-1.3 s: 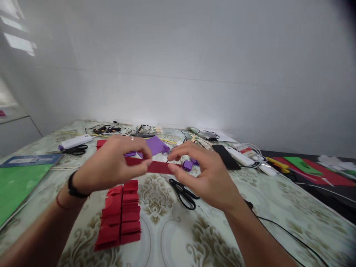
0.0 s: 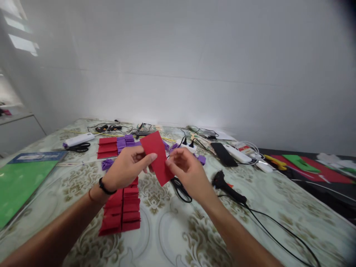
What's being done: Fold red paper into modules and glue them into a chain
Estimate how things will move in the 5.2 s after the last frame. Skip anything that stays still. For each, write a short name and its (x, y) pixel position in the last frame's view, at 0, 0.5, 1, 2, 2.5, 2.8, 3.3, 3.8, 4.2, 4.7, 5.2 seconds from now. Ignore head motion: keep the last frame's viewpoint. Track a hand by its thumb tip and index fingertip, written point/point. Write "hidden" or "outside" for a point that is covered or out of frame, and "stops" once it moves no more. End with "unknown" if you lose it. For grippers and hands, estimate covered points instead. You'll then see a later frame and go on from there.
red paper sheet: (157, 157) (155, 199) (159, 212) (159, 222) (157, 221) (159, 215) (157, 226) (157, 223) (151, 220) (156, 234) (164, 218)
left hand: (158, 156)/(153, 167) (163, 201)/(157, 208) (154, 200)/(141, 218) (155, 205)/(160, 205) (155, 209)/(161, 205) (155, 210)/(156, 213) (145, 204)/(158, 209) (155, 212)/(157, 216) (149, 207)/(147, 216) (155, 222)/(156, 229) (148, 202)/(143, 211)
right hand: (165, 161)/(170, 161) (152, 219)/(154, 189) (163, 207)/(157, 195) (163, 203)/(159, 199) (161, 206)/(160, 198) (163, 208)/(159, 200) (169, 204)/(161, 210) (159, 214)/(158, 218) (170, 208)/(171, 213) (162, 224)/(162, 228) (169, 203)/(169, 204)

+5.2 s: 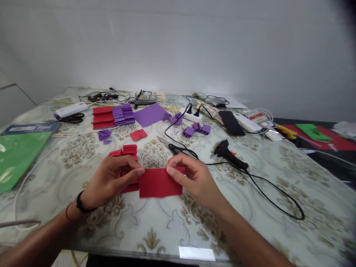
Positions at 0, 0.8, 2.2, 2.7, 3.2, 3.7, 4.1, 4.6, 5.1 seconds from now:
red paper sheet: (161, 182) (154, 174) (155, 203) (152, 198) (150, 195) (149, 201) (150, 208) (146, 199) (146, 194)
left hand: (144, 169)/(139, 177) (138, 158)/(132, 167) (146, 173)/(153, 170) (148, 176)/(152, 173) (149, 177)/(150, 169) (153, 180)/(146, 193) (153, 186)/(147, 197) unknown
right hand: (167, 170)/(167, 170) (154, 190)/(151, 159) (164, 173)/(155, 169) (158, 176)/(151, 172) (158, 178)/(152, 169) (154, 183)/(156, 183) (152, 181)/(157, 187) (152, 183)/(156, 187) (152, 183)/(155, 184)

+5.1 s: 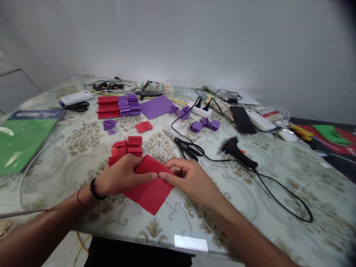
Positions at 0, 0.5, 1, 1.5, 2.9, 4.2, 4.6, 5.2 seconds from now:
red paper sheet: (150, 185) (150, 180) (149, 182) (151, 188) (154, 198) (153, 215) (158, 202) (156, 193)
left hand: (159, 175)/(153, 179) (155, 169)/(155, 170) (156, 172)/(153, 174) (158, 177)/(151, 180) unknown
right hand: (158, 175)/(160, 175) (160, 169)/(160, 172) (160, 168)/(160, 171) (161, 167)/(161, 173) (159, 173)/(162, 183) (157, 177)/(162, 185) (161, 170)/(161, 174) (163, 172)/(163, 175)

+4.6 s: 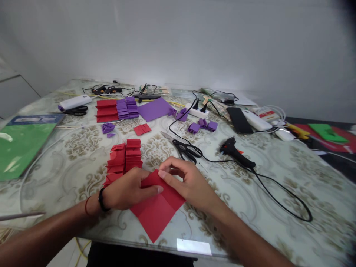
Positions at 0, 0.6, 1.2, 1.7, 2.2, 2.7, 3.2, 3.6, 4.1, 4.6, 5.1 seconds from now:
red paper sheet: (156, 205) (154, 196) (146, 185) (152, 203) (144, 188) (157, 195) (170, 183) (160, 190) (164, 177) (160, 164) (157, 167)
left hand: (161, 188)/(147, 196) (157, 173)/(144, 188) (143, 153)/(139, 169) (160, 175)/(162, 181) (146, 162)/(143, 171) (157, 177)/(157, 178) (144, 160)/(141, 164) (154, 171)/(150, 164) (155, 179)/(154, 166) (155, 164)/(150, 170) (152, 162)/(154, 162)
right hand: (159, 172)/(159, 176) (162, 174)/(161, 177) (176, 161)/(177, 166) (165, 177)/(165, 180) (180, 167)/(181, 169) (164, 178)/(163, 181) (177, 169)/(177, 170) (172, 163)/(167, 153) (165, 167)/(171, 172) (161, 168)/(159, 167) (165, 165)/(158, 160)

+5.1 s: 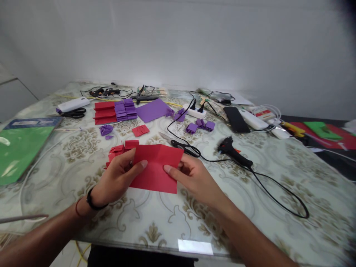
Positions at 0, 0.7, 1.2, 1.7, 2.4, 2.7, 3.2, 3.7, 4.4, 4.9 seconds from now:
red paper sheet: (155, 168) (157, 179) (159, 182) (152, 166) (151, 170) (150, 173) (147, 169) (151, 177) (152, 180) (154, 183)
left hand: (150, 163)/(152, 163) (148, 164)/(157, 157) (140, 168)/(155, 168) (151, 158)/(145, 154) unknown
right hand: (163, 165)/(156, 161) (166, 167)/(156, 165) (167, 171)/(161, 173) (170, 180)/(153, 162) (160, 168)/(160, 170) (159, 169)/(161, 170) (157, 172)/(158, 179) (158, 169)/(159, 175) (159, 167)/(164, 177) (159, 167)/(163, 175)

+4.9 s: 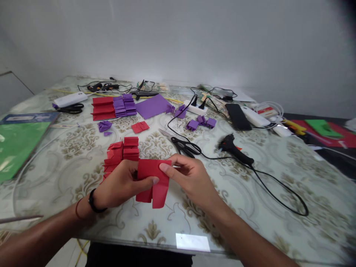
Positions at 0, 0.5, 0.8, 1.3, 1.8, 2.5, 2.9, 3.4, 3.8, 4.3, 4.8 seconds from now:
red paper sheet: (153, 181) (153, 182) (153, 181) (154, 183) (154, 183) (150, 174) (147, 169) (145, 163) (144, 160) (149, 170) (151, 177)
left hand: (159, 179)/(145, 188) (159, 180)/(145, 188) (161, 180)/(150, 188) (160, 181)/(144, 189) (158, 178)/(141, 188) (154, 170)/(136, 182) (151, 164)/(146, 173) (149, 158)/(145, 168) (149, 157)/(143, 168) (152, 168)/(143, 178) (154, 165)/(152, 171)
right hand: (159, 165)/(163, 173) (159, 165)/(161, 172) (160, 165)/(161, 172) (159, 166)/(162, 173) (163, 160)/(164, 173) (159, 163)/(166, 179) (154, 170)/(170, 184) (152, 170)/(161, 186) (151, 170)/(158, 188) (157, 165)/(165, 177) (160, 164)/(168, 176)

